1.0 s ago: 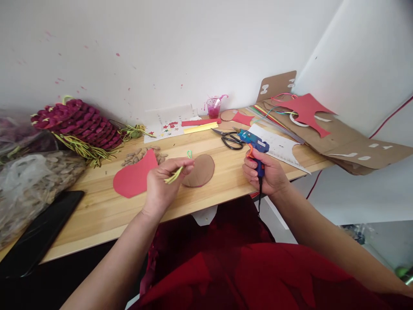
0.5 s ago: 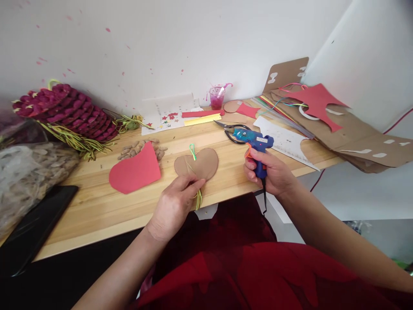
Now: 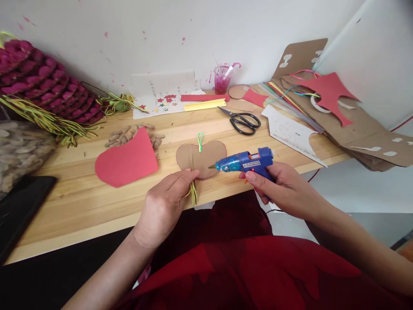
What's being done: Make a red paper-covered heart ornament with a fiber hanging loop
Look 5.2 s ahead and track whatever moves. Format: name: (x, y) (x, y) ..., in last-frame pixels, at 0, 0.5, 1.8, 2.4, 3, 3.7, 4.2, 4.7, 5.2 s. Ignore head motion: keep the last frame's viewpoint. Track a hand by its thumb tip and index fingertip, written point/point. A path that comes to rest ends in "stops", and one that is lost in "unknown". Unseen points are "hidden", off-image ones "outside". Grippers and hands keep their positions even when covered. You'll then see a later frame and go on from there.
blue hot glue gun: (250, 163) (243, 170) (238, 170) (238, 169) (239, 151) (235, 158) stops
yellow-green fiber tassel with string: (194, 191) (196, 197) (197, 198) (196, 198) (199, 197) (205, 191) (206, 191) (205, 194) (205, 194)
left hand: (188, 186)/(199, 173) (194, 191)/(203, 182) (193, 191)/(204, 182) (192, 190)/(202, 185) (194, 190)/(204, 182) (199, 186)/(211, 178) (200, 187)/(212, 179) stops
right hand: (245, 174)/(260, 188) (238, 182)/(255, 192) (231, 182)/(250, 194) (233, 181)/(250, 190) (235, 154)/(235, 169) (230, 166)/(244, 180) (232, 163)/(243, 176) (233, 159)/(238, 172) (232, 162)/(239, 175)

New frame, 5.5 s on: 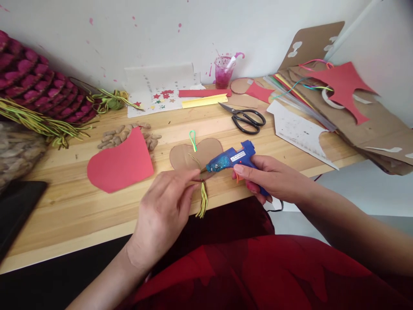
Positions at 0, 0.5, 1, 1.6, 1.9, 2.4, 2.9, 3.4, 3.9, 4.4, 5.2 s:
blue hot glue gun: (237, 158) (237, 160) (239, 160) (242, 166) (243, 167) (241, 163) (241, 166) (242, 156) (237, 163) (235, 162) (227, 155)
left hand: (190, 187)/(199, 173) (202, 185)/(200, 161) (205, 186)/(203, 165) (206, 187)/(202, 169) (207, 188)/(202, 168) (207, 188)/(202, 168) (206, 188)/(202, 160) (207, 187)/(202, 160) (207, 187)/(201, 160) (206, 186)/(201, 157) (206, 186)/(198, 153)
right hand: (232, 167)/(241, 179) (232, 168)/(240, 180) (236, 167)/(241, 181) (238, 170)/(244, 185) (240, 172)/(247, 187) (236, 170)/(246, 182) (237, 171)/(245, 185) (236, 163)/(242, 176) (231, 176)/(255, 190) (229, 175)/(248, 184) (223, 166)/(237, 172)

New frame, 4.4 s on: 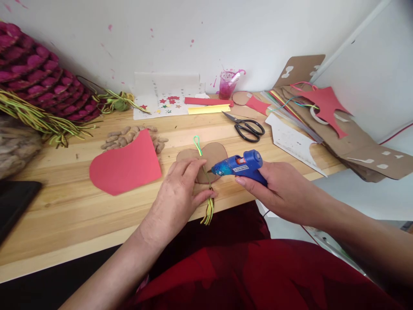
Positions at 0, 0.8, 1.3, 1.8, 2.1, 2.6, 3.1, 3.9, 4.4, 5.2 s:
blue hot glue gun: (243, 167) (234, 160) (234, 158) (244, 164) (243, 161) (239, 154) (242, 150) (238, 155) (241, 145) (240, 150)
left hand: (213, 190)/(210, 162) (212, 190)/(207, 158) (211, 191)/(206, 155) (212, 191)/(206, 148) (212, 190)/(203, 160) (212, 190)/(201, 167) stops
right hand: (238, 178)/(254, 187) (232, 170)/(243, 176) (231, 169)/(244, 174) (240, 172)/(247, 186) (240, 168)/(247, 180) (235, 160)/(241, 173) (236, 154)/(243, 168) (233, 159)/(240, 172) (236, 149)/(241, 161) (236, 156)/(242, 168)

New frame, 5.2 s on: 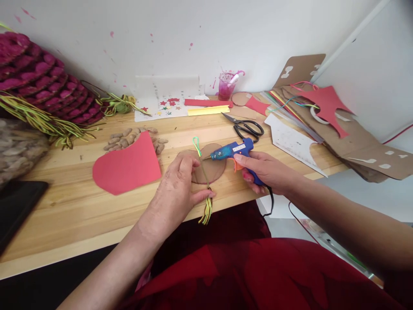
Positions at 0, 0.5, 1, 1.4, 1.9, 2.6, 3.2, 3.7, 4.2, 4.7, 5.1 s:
blue hot glue gun: (238, 151) (237, 153) (244, 167) (241, 162) (242, 155) (245, 169) (248, 170) (247, 173) (246, 181) stops
left hand: (211, 190)/(201, 167) (213, 192)/(203, 165) (211, 187)/(205, 162) (211, 186)/(204, 162) (205, 183)/(204, 174) (190, 194)/(218, 192) (194, 195)/(214, 193) stops
right hand: (234, 156)/(241, 168) (232, 158)/(236, 169) (241, 173)/(252, 187) (237, 167)/(248, 180) (237, 160)/(244, 173) (240, 175)/(251, 189) (242, 177)/(254, 191) (241, 184)/(253, 195) (239, 194)/(250, 200) (237, 191)/(246, 195) (237, 193)/(247, 197)

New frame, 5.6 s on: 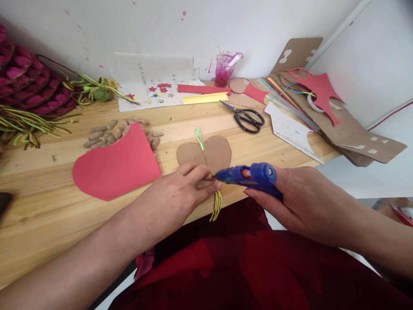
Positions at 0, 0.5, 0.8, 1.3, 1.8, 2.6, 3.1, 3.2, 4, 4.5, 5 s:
blue hot glue gun: (254, 177) (247, 173) (252, 174) (249, 171) (241, 163) (245, 170) (251, 155) (254, 158) (245, 145) (249, 154) (253, 158)
right hand: (249, 189)/(254, 188) (244, 186)/(252, 182) (247, 188)/(256, 188) (245, 184)/(255, 185) (239, 175)/(249, 173) (244, 184)/(257, 183) (245, 169)/(263, 179) (250, 170)/(261, 180) (241, 150)/(249, 162) (244, 162)/(257, 175) (251, 164)/(259, 176)

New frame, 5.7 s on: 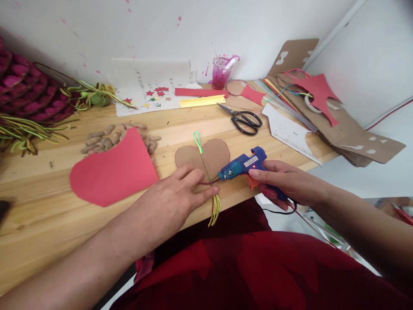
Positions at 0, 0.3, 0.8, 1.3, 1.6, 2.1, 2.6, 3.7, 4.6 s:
blue hot glue gun: (250, 164) (249, 159) (244, 156) (239, 146) (241, 147) (239, 147) (239, 145) (239, 146) (244, 146)
right hand: (247, 171)/(258, 182) (246, 166)/(255, 178) (241, 161)/(252, 174) (235, 151)/(243, 164) (237, 152)/(246, 165) (235, 153)/(241, 164) (233, 153)/(241, 165) (233, 151)/(242, 164) (239, 151)/(247, 164)

